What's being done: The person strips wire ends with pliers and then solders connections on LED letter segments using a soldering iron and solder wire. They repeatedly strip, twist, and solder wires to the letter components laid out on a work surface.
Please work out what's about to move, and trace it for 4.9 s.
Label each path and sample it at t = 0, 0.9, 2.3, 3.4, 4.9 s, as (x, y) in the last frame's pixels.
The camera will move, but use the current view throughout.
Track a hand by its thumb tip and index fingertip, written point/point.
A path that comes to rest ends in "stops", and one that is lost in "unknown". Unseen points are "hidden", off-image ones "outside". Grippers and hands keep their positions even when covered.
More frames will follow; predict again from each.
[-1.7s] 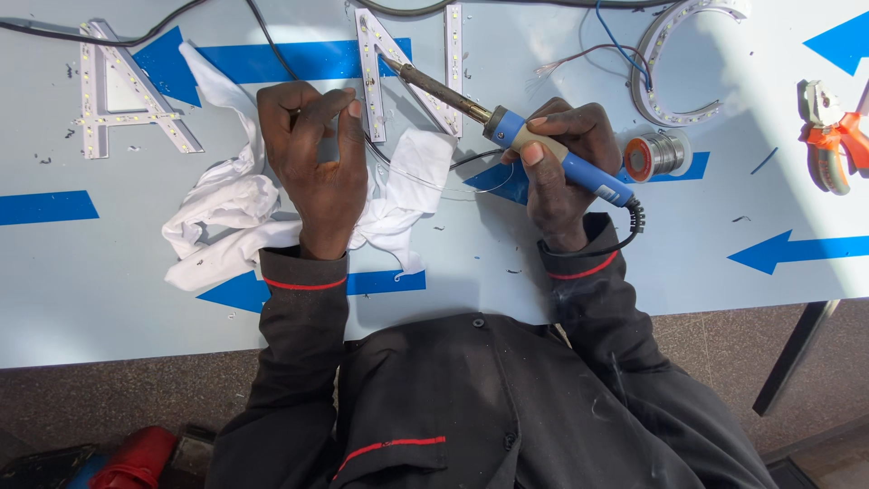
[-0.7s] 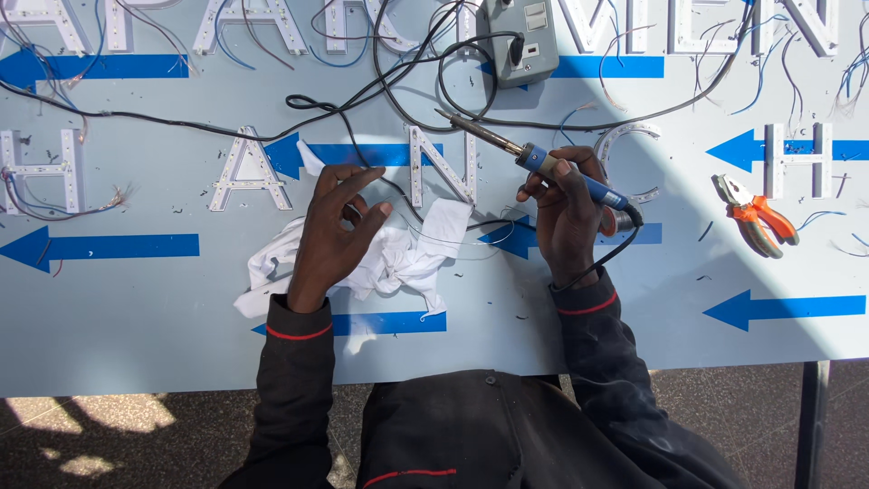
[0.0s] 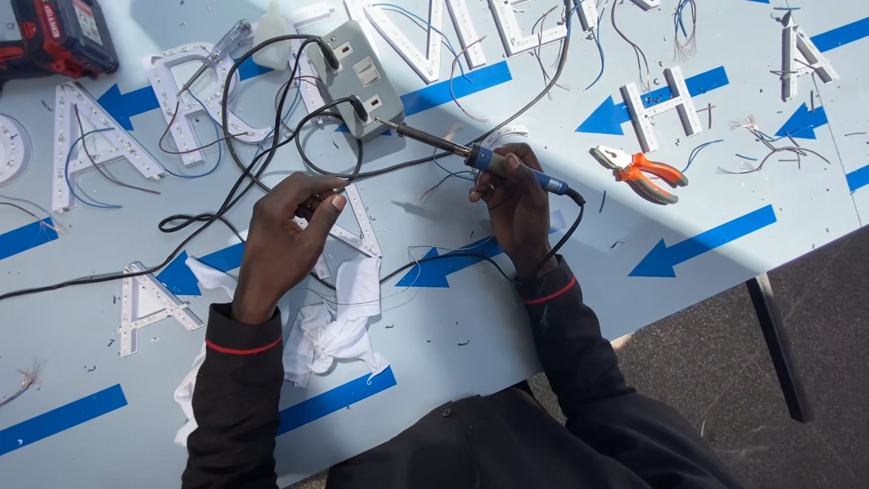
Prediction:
blue-handled soldering iron: (481, 158) (664, 110) (654, 125) (381, 258) (379, 265)
short reddish-brown wire: hidden hidden (454, 82) (256, 303) (286, 306)
left hand: (338, 194)/(345, 181) (547, 22)/(540, 9) (447, 93)/(441, 97) (260, 295)/(261, 289) (284, 280)/(290, 284)
right hand: (515, 161)/(499, 150) (683, 132)/(666, 117) (674, 159)/(668, 136) (407, 267)/(399, 248) (407, 272)/(399, 259)

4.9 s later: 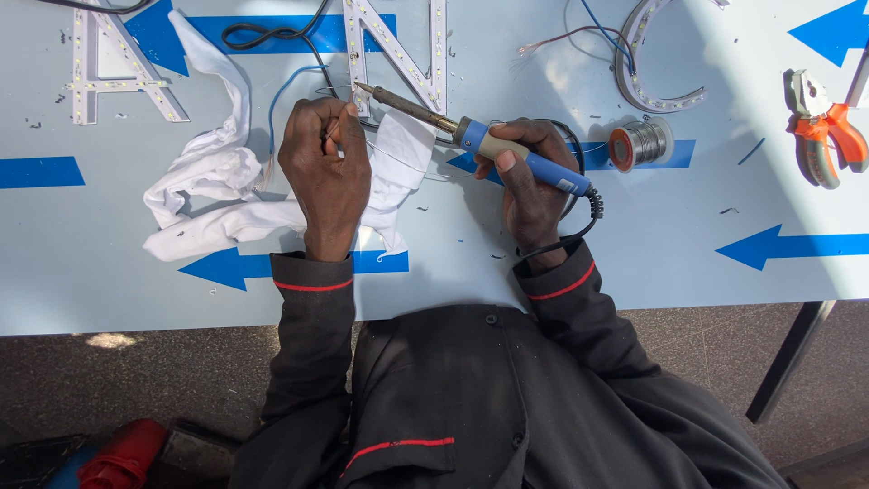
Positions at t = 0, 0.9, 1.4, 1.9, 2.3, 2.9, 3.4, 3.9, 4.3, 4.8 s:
blue-handled soldering iron: (472, 134) (467, 132) (463, 130) (462, 130) (461, 129) (487, 120) (525, 138) (601, 91) (548, 68) (532, 66)
short reddish-brown wire: (337, 143) (330, 134) (328, 129) (325, 125) (324, 125) (325, 101) (280, 95) (211, 86) (329, 162) (346, 68)
left hand: (342, 106)/(348, 115) (343, 105)/(342, 117) (340, 103)/(340, 111) (339, 99)/(337, 109) (336, 97)/(337, 108) (323, 108)/(326, 103) (318, 42)/(327, 51) outside/(150, 6) (311, 70)/(308, 77) (305, 67)/(338, 57)
right hand: (508, 158)/(498, 135) (500, 156)/(494, 134) (496, 156)/(490, 132) (494, 156)/(490, 131) (494, 157)/(490, 130) (527, 152)/(516, 121) (564, 169)/(553, 141) (647, 128)/(638, 100) (597, 97)/(586, 74) (582, 93)/(570, 69)

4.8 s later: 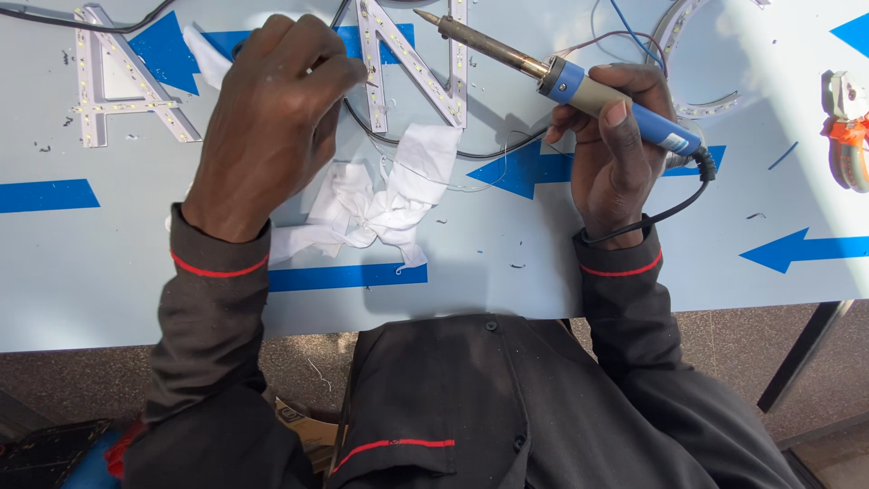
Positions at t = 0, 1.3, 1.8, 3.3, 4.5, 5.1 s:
blue-handled soldering iron: (562, 80) (503, 134) (505, 133) (525, 127) (512, 131) (517, 135)
short reddish-brown wire: (364, 83) outside outside hidden (212, 8) (338, 11)
left hand: (321, 83)/(356, 73) (343, 36)/(364, 58) (341, 39)/(364, 49) (339, 44)/(358, 55) (344, 38)/(345, 68) (326, 36)/(363, 33)
right hand: (617, 111)/(602, 82) (542, 155)/(534, 137) (543, 153)/(537, 135) (568, 140)/(555, 126) (551, 143)/(543, 133) (559, 142)/(545, 135)

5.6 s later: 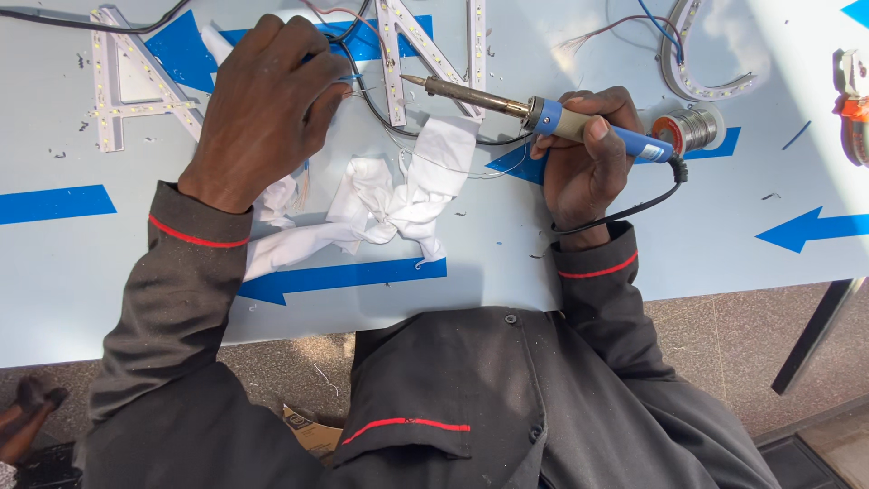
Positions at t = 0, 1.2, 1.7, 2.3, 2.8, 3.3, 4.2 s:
blue-handled soldering iron: (545, 117) (503, 124) (500, 124) (497, 124) (530, 107) (534, 144) (511, 130)
short blue wire: (335, 84) (350, 134) (351, 134) (349, 134) (349, 85) (382, 50) (386, 56)
left hand: (348, 82)/(346, 71) (361, 104)/(359, 118) (357, 104)/(357, 121) (357, 102)/(354, 121) (338, 91)/(344, 86) (360, 21)/(384, 37) (341, 27)/(380, 43)
right hand: (593, 120)/(572, 114) (553, 140)/(538, 118) (549, 141)/(531, 118) (544, 142)/(527, 118) (582, 127)/(561, 107) (577, 163)/(565, 145) (550, 154)/(544, 134)

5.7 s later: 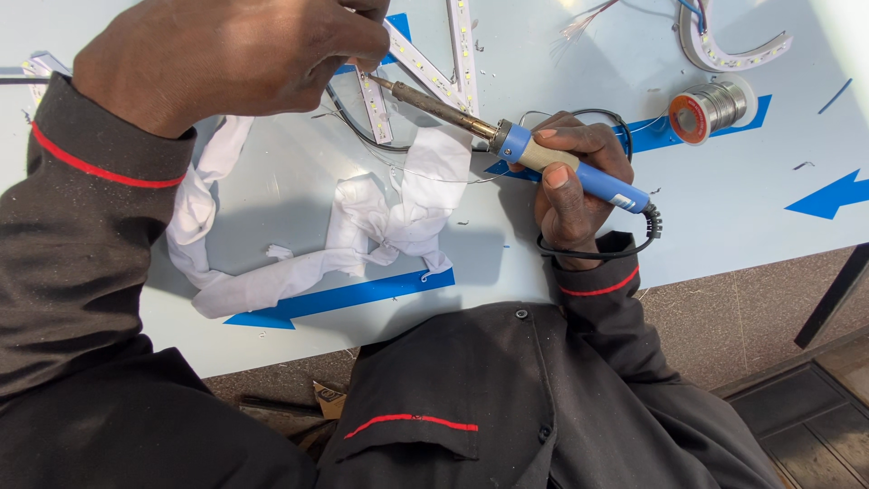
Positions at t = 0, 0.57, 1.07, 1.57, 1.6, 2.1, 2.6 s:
blue-handled soldering iron: (512, 141) (509, 143) (511, 146) (520, 148) (520, 148) (525, 145) (545, 135)
left hand: (325, 44)/(346, 63) (336, 43)/(354, 58) (334, 42)/(352, 58) (338, 48)/(354, 58) (340, 46)/(356, 57) (329, 36)/(334, 63) (327, 23)/(347, 22)
right hand: (554, 172)/(547, 145) (552, 176)/(546, 146) (554, 177)/(546, 148) (568, 176)/(555, 148) (569, 175)/(556, 147) (571, 168)/(559, 147) (600, 150)/(574, 133)

